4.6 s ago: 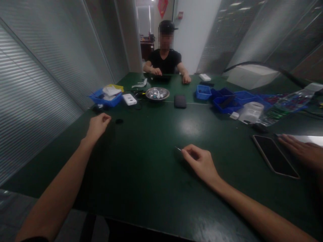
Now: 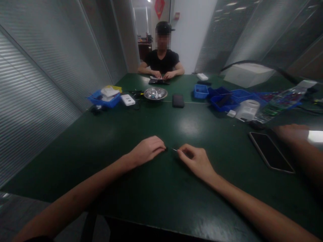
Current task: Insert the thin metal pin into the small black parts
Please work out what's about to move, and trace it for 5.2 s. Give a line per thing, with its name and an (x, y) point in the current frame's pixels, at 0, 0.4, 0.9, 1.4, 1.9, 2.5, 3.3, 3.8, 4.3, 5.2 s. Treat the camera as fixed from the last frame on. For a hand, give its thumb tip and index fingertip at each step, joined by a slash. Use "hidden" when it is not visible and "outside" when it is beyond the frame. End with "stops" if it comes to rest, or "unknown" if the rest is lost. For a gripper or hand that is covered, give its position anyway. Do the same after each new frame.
small black oval part: (166, 148) (165, 151) (164, 151) (165, 153) (164, 152) (164, 154) (153, 150) (123, 125) (131, 132) (114, 120)
tiny green circuit board: hidden (168, 151) (167, 151) (167, 153) (166, 152) hidden hidden (133, 137) hidden hidden
left hand: (162, 150)/(165, 150) (168, 155)/(171, 151) (168, 155)/(170, 153) (168, 155)/(171, 153) (166, 155)/(168, 153) (166, 158)/(169, 155) (150, 151)/(156, 153) (123, 126)/(124, 123) (130, 133)/(133, 131) (116, 122)/(115, 119)
right hand: (179, 151)/(179, 155) (179, 154)/(178, 158) (177, 155)/(177, 158) (174, 156)/(174, 159) (176, 155)/(175, 160) (174, 156)/(174, 160) (178, 150)/(177, 155) (178, 152)/(178, 156) stops

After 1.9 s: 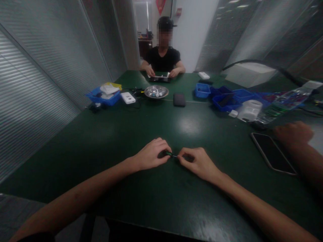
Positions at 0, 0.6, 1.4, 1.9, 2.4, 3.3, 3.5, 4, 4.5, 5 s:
small black oval part: (167, 154) (167, 155) (156, 152) (124, 124) (133, 132) (115, 119) stops
tiny green circuit board: (169, 153) hidden hidden (135, 137) hidden hidden hidden hidden hidden hidden
left hand: (170, 157)/(172, 155) (170, 160)/(173, 157) (153, 152)/(159, 154) (124, 125)/(125, 122) (132, 133)/(134, 130) (117, 121)/(116, 117) (123, 126)/(117, 126) (119, 127)/(116, 128) (115, 120)/(113, 119) (112, 119)/(110, 117)

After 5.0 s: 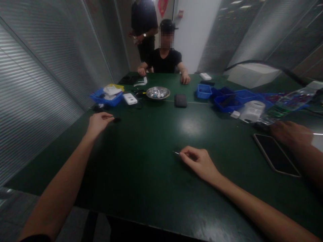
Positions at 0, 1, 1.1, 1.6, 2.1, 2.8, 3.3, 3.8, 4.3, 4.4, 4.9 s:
small black oval part: (118, 120) (118, 120) (118, 120) (118, 120) (118, 120) (118, 120) (124, 122) (164, 149) (166, 151) stops
left hand: (114, 119)/(112, 117) (117, 120)/(116, 118) (117, 119)/(115, 117) (118, 119)/(116, 118) (118, 120)/(116, 118) (118, 120)/(118, 118) (127, 122)/(126, 121) (167, 153)/(170, 150) (168, 155)/(171, 153) stops

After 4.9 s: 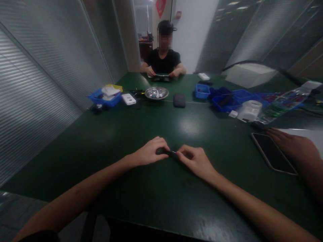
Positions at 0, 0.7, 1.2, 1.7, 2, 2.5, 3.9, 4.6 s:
small black oval part: (166, 152) (115, 120) (116, 119) (116, 119) (116, 119) (116, 119) (167, 151) (165, 153)
left hand: (168, 158)/(171, 153) (115, 123)/(114, 118) (109, 119)/(106, 119) (115, 118)/(114, 116) (115, 118)/(115, 116) (116, 118)/(114, 116) (169, 155)/(173, 153) (169, 157)/(172, 154)

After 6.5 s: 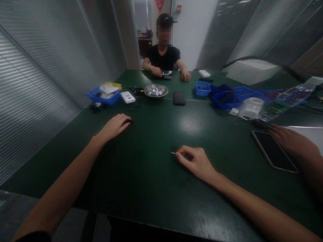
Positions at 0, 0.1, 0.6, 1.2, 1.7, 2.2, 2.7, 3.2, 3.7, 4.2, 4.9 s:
small black oval part: (129, 121) (122, 119) (111, 118) (110, 119) (110, 119) (110, 119) (110, 119) (110, 119) (118, 118) (163, 151) (167, 154)
tiny green circuit board: hidden hidden hidden hidden hidden hidden hidden hidden hidden (166, 152) (167, 143)
left hand: (129, 124)/(132, 121) (123, 122)/(124, 119) (111, 123)/(108, 124) (106, 115)/(104, 114) (110, 118)/(112, 116) (110, 118)/(111, 116) (111, 118)/(110, 116) (110, 118)/(109, 116) (121, 120)/(121, 116) (165, 156)/(170, 153) (167, 158)/(171, 154)

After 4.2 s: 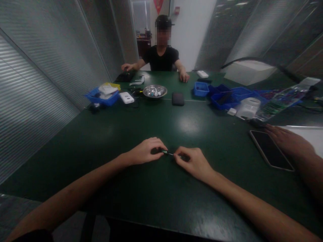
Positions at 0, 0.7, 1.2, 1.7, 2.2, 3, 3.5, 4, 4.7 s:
thin metal pin: (172, 155) (170, 152) (180, 142) (178, 144) (178, 144) stops
small black oval part: (162, 151) (166, 154) (164, 153) (152, 134) (112, 118) stops
tiny green circuit board: (165, 152) (166, 142) (167, 136) hidden hidden hidden hidden hidden hidden
left hand: (164, 155)/(169, 153) (166, 158)/(169, 154) (165, 157)/(168, 152) (152, 136)/(155, 131) (115, 120)/(113, 117) (107, 119)/(107, 118) (109, 117)/(109, 115) (113, 118)/(113, 116) (111, 119)/(111, 117)
right hand: (176, 156)/(175, 160) (173, 154)/(173, 158) (183, 144)/(182, 149) (182, 145)/(181, 150) (182, 146)/(181, 150) stops

